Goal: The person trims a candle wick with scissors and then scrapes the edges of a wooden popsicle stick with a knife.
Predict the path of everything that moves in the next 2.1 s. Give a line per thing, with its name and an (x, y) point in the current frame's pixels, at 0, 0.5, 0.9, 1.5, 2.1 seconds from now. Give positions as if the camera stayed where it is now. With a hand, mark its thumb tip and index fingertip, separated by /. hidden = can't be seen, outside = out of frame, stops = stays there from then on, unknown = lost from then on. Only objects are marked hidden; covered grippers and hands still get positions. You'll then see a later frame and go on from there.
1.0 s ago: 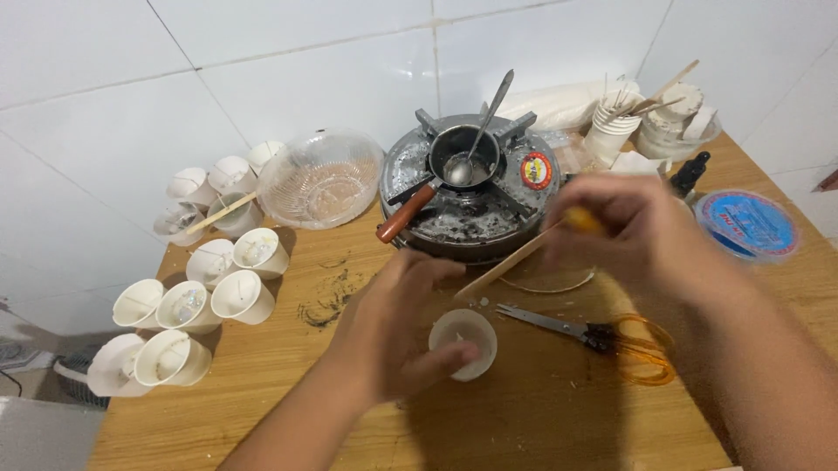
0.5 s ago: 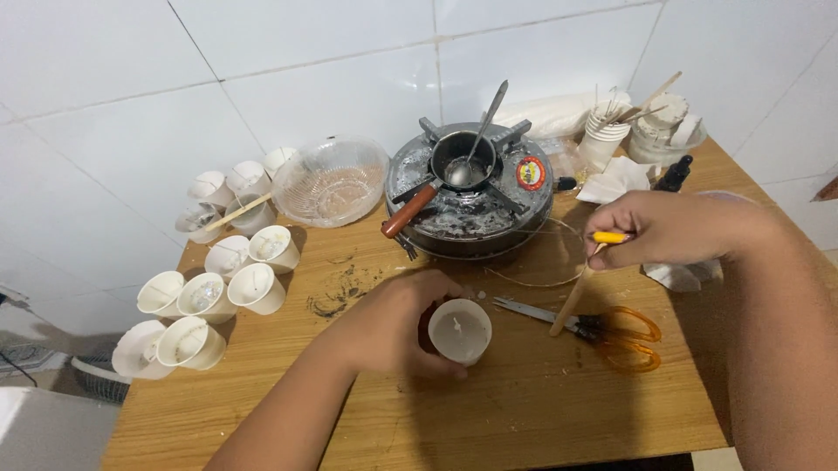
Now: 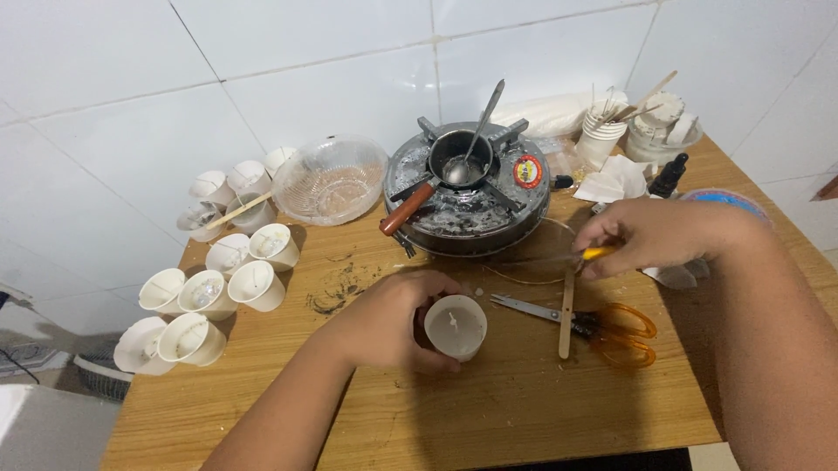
knife with yellow handle: (576, 256) (581, 270) (579, 298) (579, 337) (590, 340)
small translucent plastic candle cup: (456, 327) (454, 325) (465, 316) (476, 307) (483, 309)
left hand: (455, 370)/(466, 303) (435, 353)/(455, 306) (462, 355)/(461, 318) (491, 355)/(478, 306) (485, 346)/(489, 309)
right hand: (585, 276)/(581, 269) (602, 280)/(617, 303) (609, 298)/(651, 297) (618, 358)/(598, 338) (611, 360)/(616, 355)

